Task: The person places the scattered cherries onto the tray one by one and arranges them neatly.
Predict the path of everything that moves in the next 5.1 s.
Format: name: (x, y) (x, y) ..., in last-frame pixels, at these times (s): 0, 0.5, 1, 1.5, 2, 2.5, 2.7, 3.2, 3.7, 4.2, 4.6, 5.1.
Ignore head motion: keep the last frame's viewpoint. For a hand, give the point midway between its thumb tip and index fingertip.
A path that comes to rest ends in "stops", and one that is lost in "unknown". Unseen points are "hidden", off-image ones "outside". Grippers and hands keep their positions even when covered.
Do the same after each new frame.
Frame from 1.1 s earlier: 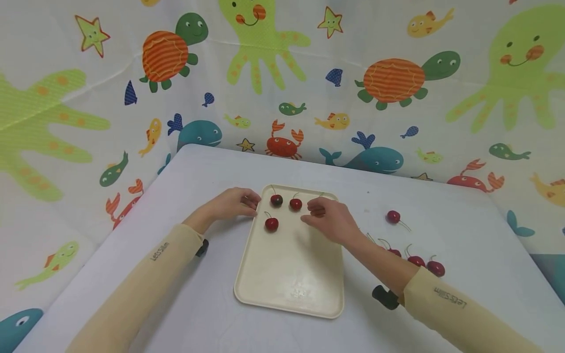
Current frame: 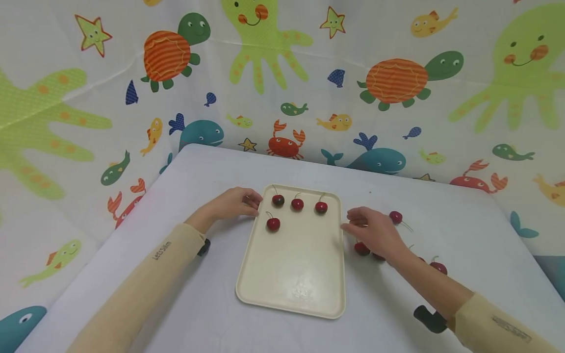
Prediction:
red cherry: (395, 217) (395, 217) (395, 217) (395, 217) (394, 218) (394, 218) (395, 217) (391, 211) (363, 201) (329, 210) (306, 221) (293, 227)
right hand: (341, 222) (362, 218) (380, 216) (390, 215) (395, 215) (393, 214) (392, 215) (387, 211) (359, 202) (323, 210) (299, 222) (285, 230)

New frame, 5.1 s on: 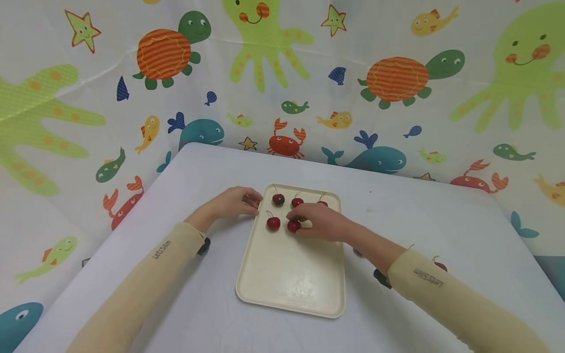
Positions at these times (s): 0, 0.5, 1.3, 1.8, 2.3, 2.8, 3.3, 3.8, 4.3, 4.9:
right hand: (286, 228) (286, 229) (298, 221) (328, 213) (365, 219) (365, 234) (360, 241) (354, 245) stops

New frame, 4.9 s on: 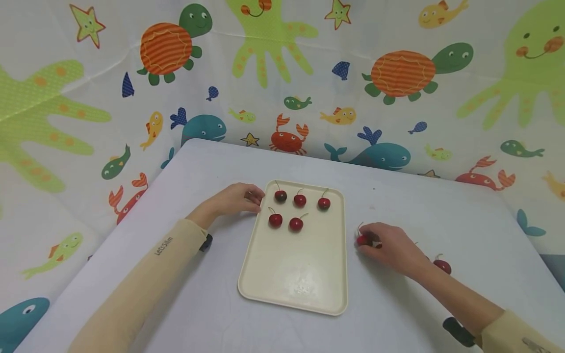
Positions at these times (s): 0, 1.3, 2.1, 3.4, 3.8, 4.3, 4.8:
red cherry: (365, 240) (333, 226) (323, 228) stops
right hand: (355, 243) (326, 226) (314, 230) (333, 225) (353, 226) (371, 230) (379, 240)

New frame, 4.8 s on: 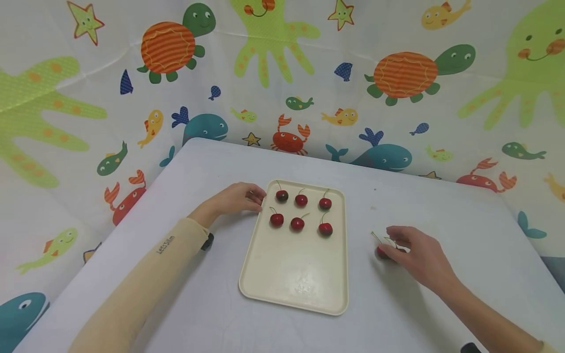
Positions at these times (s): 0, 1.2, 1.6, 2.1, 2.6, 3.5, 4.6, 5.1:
red cherry: (382, 252) (384, 252) (375, 240) (353, 235) (338, 237) (307, 244) (280, 252) (275, 250)
right hand: (380, 241) (375, 253) (366, 240) (346, 236) (330, 237) (300, 244) (271, 251) (267, 251)

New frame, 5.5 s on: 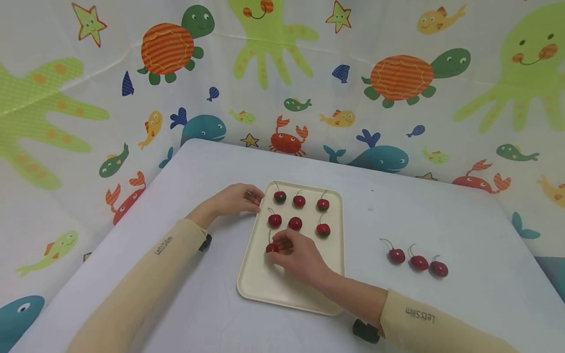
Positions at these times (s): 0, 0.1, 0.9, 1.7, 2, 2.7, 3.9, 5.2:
right hand: (265, 250) (264, 250) (263, 248) (263, 248) (263, 249) (268, 245) (334, 239) (390, 248)

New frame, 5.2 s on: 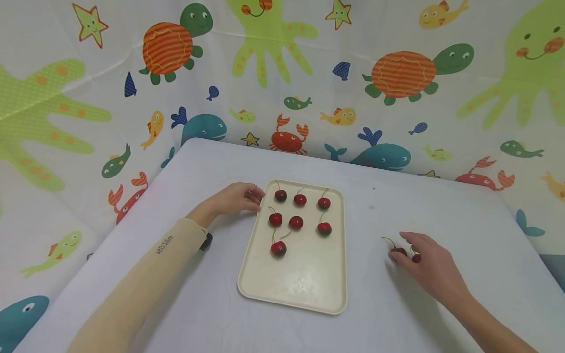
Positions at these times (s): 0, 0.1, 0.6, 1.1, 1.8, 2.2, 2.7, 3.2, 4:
red cherry: (398, 254) (398, 254) (398, 254) (398, 253) (390, 240) (377, 237) (364, 235) (351, 234) (322, 241)
right hand: (393, 247) (394, 249) (394, 255) (394, 257) (387, 243) (374, 238) (360, 236) (347, 235) (317, 242)

